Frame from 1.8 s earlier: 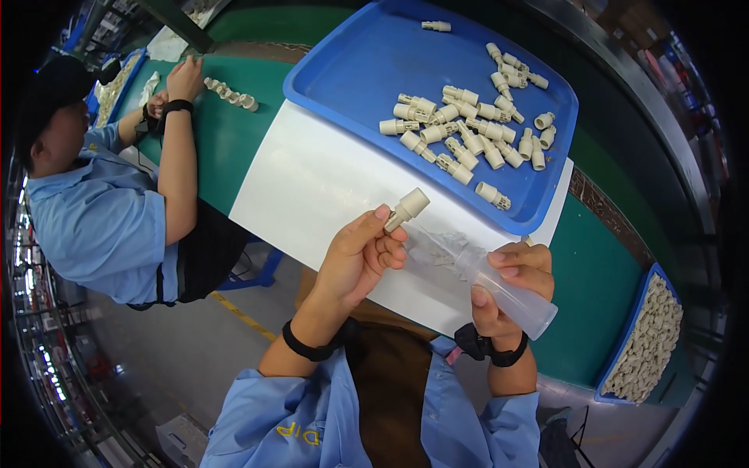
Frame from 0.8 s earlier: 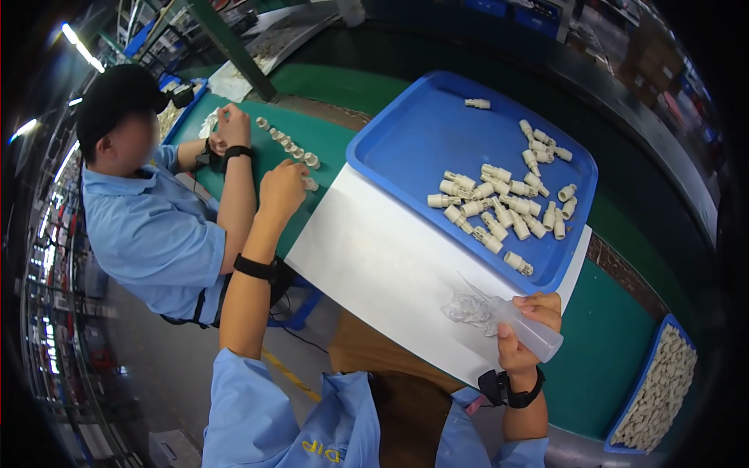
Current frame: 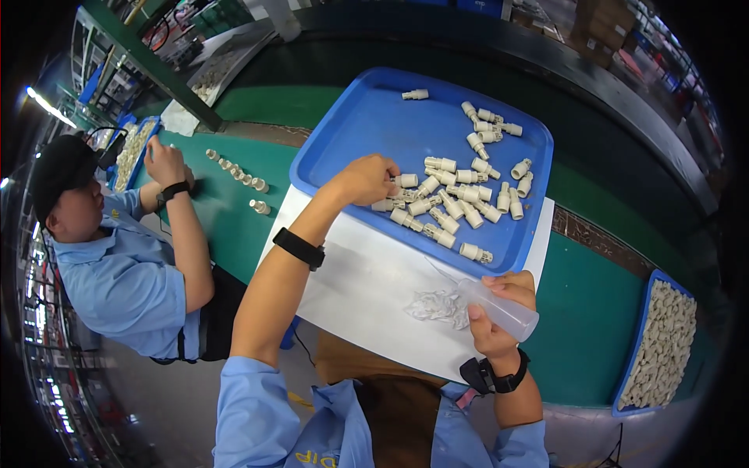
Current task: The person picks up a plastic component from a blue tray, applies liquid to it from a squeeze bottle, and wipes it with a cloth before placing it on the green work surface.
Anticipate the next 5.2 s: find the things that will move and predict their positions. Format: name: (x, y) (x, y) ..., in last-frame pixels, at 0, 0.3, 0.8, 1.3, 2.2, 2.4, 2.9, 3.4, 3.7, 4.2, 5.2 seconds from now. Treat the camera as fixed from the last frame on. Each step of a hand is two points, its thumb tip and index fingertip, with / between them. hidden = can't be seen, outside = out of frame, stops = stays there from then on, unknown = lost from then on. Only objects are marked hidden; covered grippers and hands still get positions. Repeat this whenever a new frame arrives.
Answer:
translucent squeeze bottle: (501, 310) (500, 307) (496, 313) (506, 324) (505, 323) (492, 338) (486, 337) (487, 338) (486, 339) (486, 335) (498, 315)
crumpled white cloth: (437, 308) (437, 308) (437, 308) (408, 283) (382, 267) stops
cream plastic component: (404, 180) (400, 179) (353, 248) (377, 283) (372, 278) (386, 283) (393, 283) (394, 281) (395, 280) (385, 276) hidden
left hand: (394, 188)/(393, 177) (393, 189)/(385, 180) (352, 258)/(347, 248) (377, 298)/(371, 285) (375, 292)/(364, 279) (385, 295)/(379, 287) (391, 296)/(386, 288) (390, 296)/(384, 284) (379, 285)/(388, 282) (366, 275)/(386, 282) (313, 199)/(308, 190)
right hand: (468, 304)/(494, 288) (469, 303)/(494, 284) (463, 311)/(486, 285) (471, 325)/(497, 297) (467, 331)/(498, 299) (461, 347)/(494, 315) (450, 337)/(478, 316) (452, 337)/(479, 318) (450, 337)/(478, 318) (453, 336)/(478, 314) (469, 314)/(493, 293)

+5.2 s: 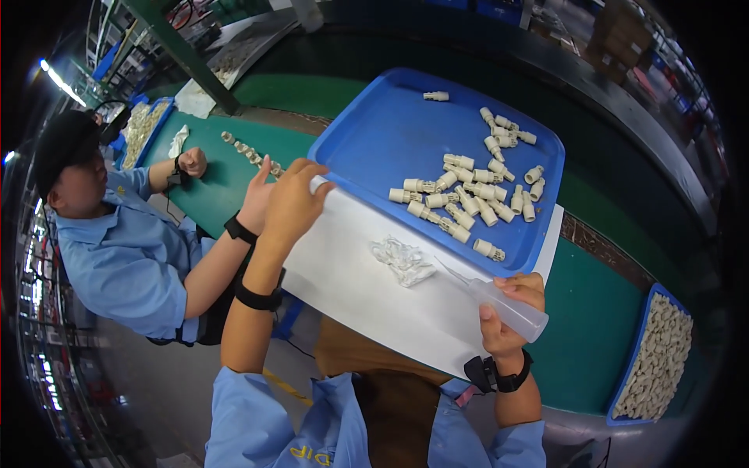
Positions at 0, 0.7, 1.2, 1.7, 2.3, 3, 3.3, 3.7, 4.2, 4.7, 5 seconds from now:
translucent squeeze bottle: (510, 310) (514, 304) (515, 307) (514, 328) (477, 303) (495, 327) (496, 329) (497, 330) (497, 331) (502, 324) (497, 320)
cream plastic component: (419, 185) (395, 188) (375, 190) (411, 260) (399, 251) (417, 265) (416, 262) (415, 264) (412, 261) (332, 213) (295, 199)
left hand: (331, 186)/(326, 177) (406, 180)/(409, 170) (371, 192)/(374, 185) (405, 276)/(398, 263) (391, 270)/(384, 257) (405, 281)/(402, 273) (406, 281)/(400, 269) (406, 281)/(398, 269) (387, 264)/(401, 269) (317, 219)/(321, 217) (286, 196)/(285, 189)
right hand: (483, 307)/(507, 288) (483, 298)/(511, 285) (485, 302)/(512, 284) (482, 329)/(515, 308) (449, 305)/(471, 281) (460, 325)/(490, 310) (463, 329)/(492, 310) (463, 330)/(491, 311) (464, 330)/(492, 312) (472, 323)/(498, 307) (467, 317)/(492, 301)

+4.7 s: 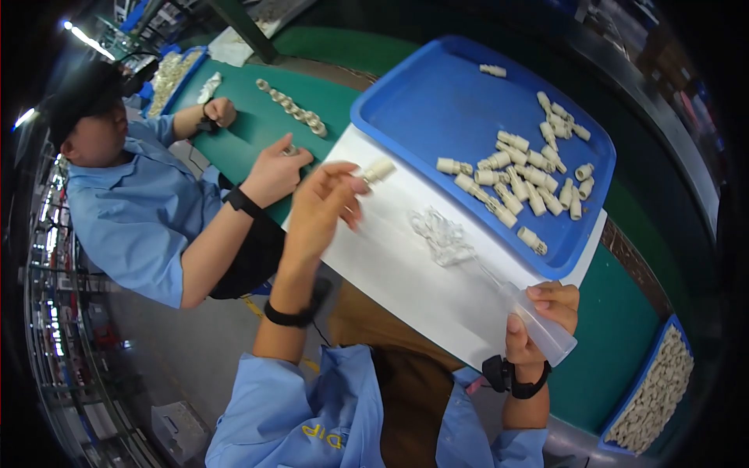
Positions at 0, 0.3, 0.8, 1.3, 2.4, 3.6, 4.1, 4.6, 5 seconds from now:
translucent squeeze bottle: (540, 325) (534, 319) (542, 317) (541, 317) (547, 307) (538, 338) stops
cream plastic component: (374, 173) (332, 154) (315, 149) (299, 143) stops
cream plastic component: (454, 167) (454, 167) (454, 167) (456, 169) hidden (466, 249) (462, 245) (462, 245) (446, 235)
left hand: (354, 178)/(358, 177) (320, 150)/(319, 143) (364, 137)/(361, 126) (450, 166)/(455, 156) (441, 156)/(451, 146) (444, 264)/(444, 258) (444, 264)/(437, 248) (434, 247)/(439, 242) (413, 233)/(430, 243)
right hand: (508, 318)/(538, 306) (503, 310)/(533, 297) (509, 304)/(540, 295) (508, 301)/(541, 291) (515, 292)/(546, 283) (502, 327)/(537, 314) (502, 328)/(536, 316) (503, 330)/(537, 319) (501, 323)/(536, 315)

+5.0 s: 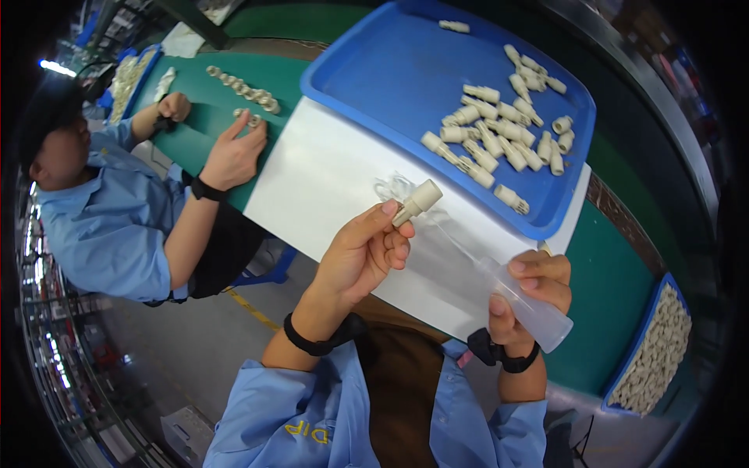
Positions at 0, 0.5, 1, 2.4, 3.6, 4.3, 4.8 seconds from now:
translucent squeeze bottle: (530, 308) (525, 292) (530, 284) (513, 255) (516, 306) stops
cream plastic component: (418, 201) (290, 143) hidden (272, 129) stops
cream plastic component: (482, 94) (482, 94) (482, 94) (353, 203) (425, 226) (418, 222) (417, 221)
left hand: (382, 203)/(403, 212) (285, 143)/(291, 136) (367, 119)/(364, 103) (355, 219)/(353, 208) (408, 243)/(405, 238) (405, 237)/(401, 223) (387, 223)/(406, 229)
right hand: (487, 296)/(526, 285) (491, 286)/(524, 270) (495, 271)/(527, 258) (482, 251)/(508, 230) (474, 302)/(511, 280) stops

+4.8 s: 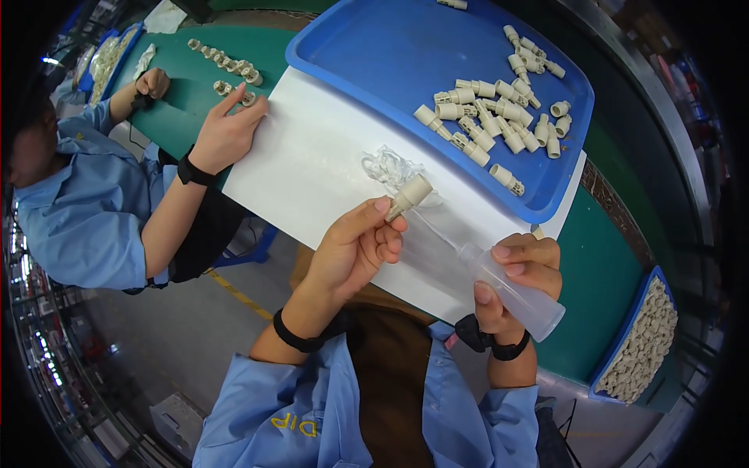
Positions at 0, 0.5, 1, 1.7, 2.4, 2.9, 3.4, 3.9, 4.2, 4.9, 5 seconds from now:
translucent squeeze bottle: (515, 294) (521, 281) (518, 272) (518, 267) (511, 241) (542, 268) (519, 284) (521, 289) (521, 290) (523, 293) (530, 295)
crumpled white cloth: (393, 171) (393, 171) (393, 171) (393, 171) (410, 183) (395, 179) (404, 178) stops
cream plastic component: (408, 197) (282, 127) (282, 114) (231, 115) (231, 115) (231, 115) (231, 115) hidden hidden hidden hidden
cream plastic component: (476, 88) (476, 88) (476, 88) (441, 105) (390, 133) (391, 191) (422, 201) (414, 199) (414, 197) (406, 192) (388, 183)
left hand: (373, 199)/(394, 206) (282, 149)/(278, 138) (282, 113)/(286, 101) (467, 98)/(461, 86) (384, 145)/(381, 134) (381, 210)/(376, 196) (400, 219)/(402, 208) (401, 219)/(393, 201) (398, 214)/(394, 203) (368, 191)/(398, 202) (347, 182)/(377, 189)
right hand: (472, 287)/(509, 268) (479, 272)/(515, 258) (479, 259)/(512, 243) (483, 248)/(515, 237) (472, 236)/(499, 215) (505, 268)/(537, 241) (473, 275)/(514, 259) (474, 279)/(514, 261) (477, 284)/(517, 262) (477, 283)/(517, 267) (481, 286)/(520, 268)

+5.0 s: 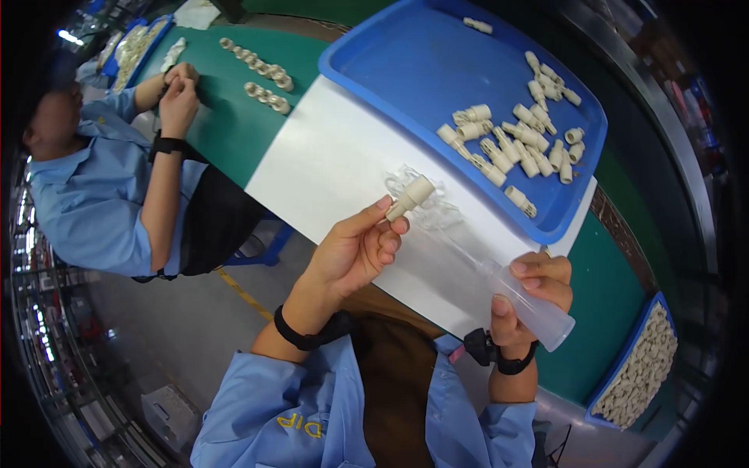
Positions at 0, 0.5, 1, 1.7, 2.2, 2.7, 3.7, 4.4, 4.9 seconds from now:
translucent squeeze bottle: (535, 309) (530, 298) (537, 290) (541, 282) (548, 303) (540, 306) hidden (536, 307) (533, 301)
cream plastic component: (411, 198) (255, 122) (254, 117) (252, 111) (252, 111) (252, 111) hidden hidden hidden
cream plastic component: (473, 115) (473, 115) (473, 115) (481, 108) (427, 175) (454, 213) (449, 208) (434, 199) (266, 136)
left hand: (372, 194)/(399, 203) (244, 124)/(247, 118) (340, 102)/(333, 88) (478, 120)/(459, 113) (416, 192)/(411, 174) (427, 225)/(433, 215) (431, 224)/(425, 208) (397, 195)/(415, 205) (260, 135)/(262, 123)
right hand: (490, 298)/(527, 283) (497, 292)/(530, 276) (502, 279)/(536, 266) (510, 272)/(542, 258) (514, 293)/(553, 278) (499, 294)/(540, 281) unknown

